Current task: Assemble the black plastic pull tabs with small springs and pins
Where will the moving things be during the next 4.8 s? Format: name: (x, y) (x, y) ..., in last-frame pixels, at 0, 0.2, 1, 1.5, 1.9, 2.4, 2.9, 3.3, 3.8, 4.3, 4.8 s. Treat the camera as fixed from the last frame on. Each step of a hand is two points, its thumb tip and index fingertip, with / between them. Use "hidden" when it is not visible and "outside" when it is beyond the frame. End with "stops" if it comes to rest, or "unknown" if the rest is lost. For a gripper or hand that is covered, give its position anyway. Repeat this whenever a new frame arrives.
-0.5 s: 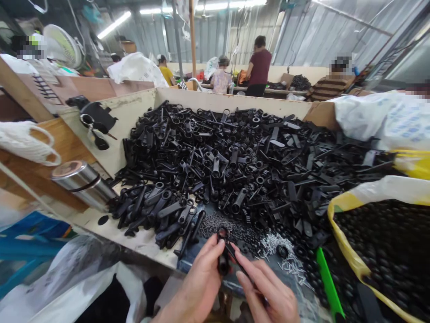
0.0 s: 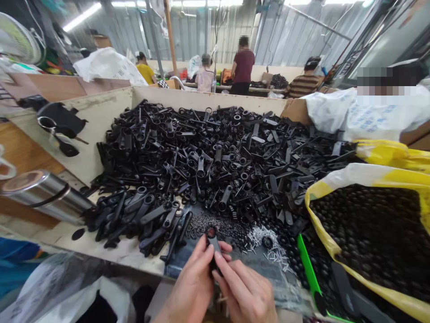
black plastic pull tab: (212, 249) (211, 248) (225, 257) (231, 262) (208, 251) (156, 213) (184, 209) stops
black plastic pull tab: hidden hidden hidden hidden hidden hidden (227, 197) (208, 251) (200, 257) (207, 269) (208, 276)
flat black plastic lever piece: (215, 247) (214, 246) (226, 256) (231, 263) (205, 253) hidden hidden hidden hidden hidden hidden
thin metal pin tool: hidden hidden hidden hidden hidden hidden (234, 184) (233, 197) (232, 213) (242, 259) (242, 263)
left hand: (214, 243)/(218, 238) (216, 245)/(216, 235) (220, 269)/(219, 243) (224, 274)/(229, 265) (199, 258)/(204, 271) (154, 215)/(153, 213) (162, 224)/(164, 218) (200, 237)/(205, 232) (200, 235)/(209, 233) (213, 246)/(219, 246) (216, 280)/(223, 261)
right hand: (222, 271)/(213, 252) (220, 272)/(211, 255) (223, 259)/(232, 274) (231, 257)/(233, 271) (205, 246)/(206, 244) (218, 202)/(215, 199) (231, 187)/(232, 191) (214, 257)/(213, 267) (234, 214)/(233, 214) (226, 250)/(217, 248) (226, 259)/(214, 256)

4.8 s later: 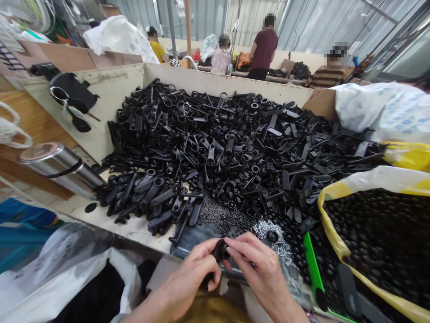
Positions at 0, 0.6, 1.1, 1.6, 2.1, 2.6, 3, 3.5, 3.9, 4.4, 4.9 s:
black plastic pull tab: (214, 260) (221, 261) (213, 261) (213, 267) (208, 237) (202, 239) (204, 243) (207, 246) (209, 252) (214, 259) (214, 254)
thin metal pin tool: (248, 252) (247, 257) (243, 256) (238, 264) (244, 251) (241, 246) (237, 255) (247, 257) (245, 263) hidden hidden
left hand: (221, 265)/(228, 248) (221, 265)/(232, 256) (220, 272)/(222, 257) (219, 279)/(221, 269) (199, 238)/(206, 243) (211, 235)/(205, 249) (218, 243)/(211, 254) (225, 249)/(216, 253) (227, 249)/(209, 256) (225, 274)/(225, 257) (219, 266)/(214, 246)
right hand: (233, 247)/(221, 243) (227, 259)/(222, 243) (224, 249)/(217, 246) (221, 268)/(214, 254) (236, 243)/(230, 246) (230, 241)/(225, 244) (226, 248)/(220, 253) (225, 250)/(222, 255) (230, 255)/(225, 252) (231, 255)/(226, 253) (226, 256)/(220, 259)

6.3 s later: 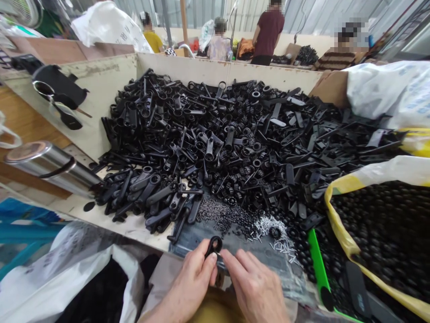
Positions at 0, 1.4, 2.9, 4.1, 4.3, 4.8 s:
black plastic pull tab: (212, 249) (209, 253) (214, 235) (221, 235) (223, 234) (213, 249)
flat black plastic lever piece: hidden hidden (221, 239) (221, 233) (223, 232) (213, 248)
thin metal pin tool: (219, 255) (240, 179) hidden hidden hidden hidden
left hand: (218, 252)/(218, 249) (221, 242)/(223, 243) (217, 239)/(224, 224) (228, 235)/(231, 229) (224, 234)/(228, 227) (214, 249)/(214, 249)
right hand: (236, 265)/(222, 254) (242, 183)/(244, 189) (231, 262)/(224, 248) (228, 265)/(222, 248) (231, 264)/(224, 248) (215, 241)/(213, 238)

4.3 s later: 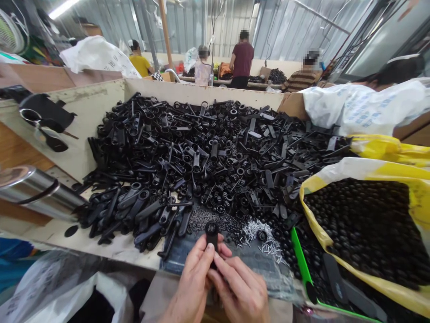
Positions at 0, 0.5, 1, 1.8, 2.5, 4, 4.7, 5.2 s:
black plastic pull tab: (212, 242) (203, 258) (159, 212) hidden hidden hidden hidden hidden
black plastic pull tab: hidden hidden hidden (199, 258) (195, 268) outside (207, 296) (218, 268)
flat black plastic lever piece: (212, 240) (203, 257) hidden hidden hidden hidden hidden hidden
thin metal pin tool: hidden hidden (200, 203) (225, 184) hidden hidden hidden hidden
left hand: (213, 241)/(218, 235) (203, 258)/(205, 258) (166, 217)/(169, 212) (206, 235)/(214, 236) (202, 244)/(209, 250) outside (219, 302)/(222, 296) (227, 267)/(228, 273)
right hand: (220, 270)/(213, 255) (205, 250)/(203, 248) (203, 204)/(202, 198) (224, 187)/(220, 189) (214, 244)/(210, 245) outside (223, 301)/(217, 293) (231, 269)/(227, 259)

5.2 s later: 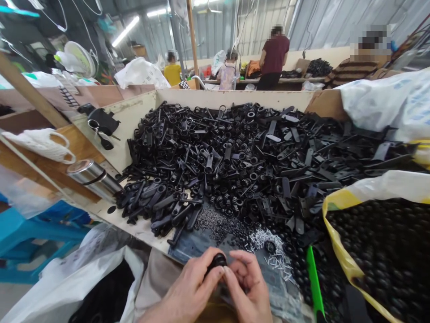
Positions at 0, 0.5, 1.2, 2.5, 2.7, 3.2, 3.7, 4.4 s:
black plastic pull tab: (216, 265) (221, 264) (191, 312) (216, 241) (215, 243) (202, 258) (194, 249) (199, 231)
thin metal pin tool: hidden hidden (234, 300) (252, 254) (259, 255) (234, 262) (229, 258) (224, 253)
left hand: (223, 266)/(226, 272) (217, 273)/(226, 252) outside/(211, 298) (212, 243)/(215, 245) (211, 245)/(215, 245) (207, 257)/(204, 267) (207, 249)/(201, 259) (194, 234)/(197, 236)
right hand: (227, 268)/(227, 259) (232, 256)/(226, 247) (207, 301)/(199, 283) (244, 248)/(239, 250) (252, 246)/(247, 252) (222, 254)/(218, 258) (205, 253)/(204, 259) (227, 252)/(226, 258)

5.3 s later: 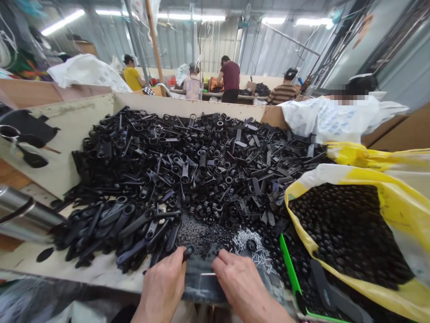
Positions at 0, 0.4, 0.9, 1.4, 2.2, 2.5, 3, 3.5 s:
black plastic pull tab: (187, 254) (180, 272) (180, 279) (181, 280) (184, 279) (190, 289) (194, 283) (199, 281)
thin metal pin tool: (209, 274) (215, 267) (224, 258) (226, 269) (229, 284) (236, 281) hidden hidden
left hand: (180, 257)/(187, 254) (198, 266)/(197, 274) (199, 273)/(195, 285) (200, 272)/(195, 283) (200, 271)/(197, 281) (204, 285)/(205, 280) (202, 294)/(197, 268) (197, 289)/(196, 273)
right hand: (222, 269)/(217, 274) (210, 261)/(207, 265) (199, 273)/(199, 280) (200, 275)/(200, 282) (203, 280)/(199, 279) (212, 277)/(207, 275) (202, 280)/(196, 278) (204, 286)/(195, 289)

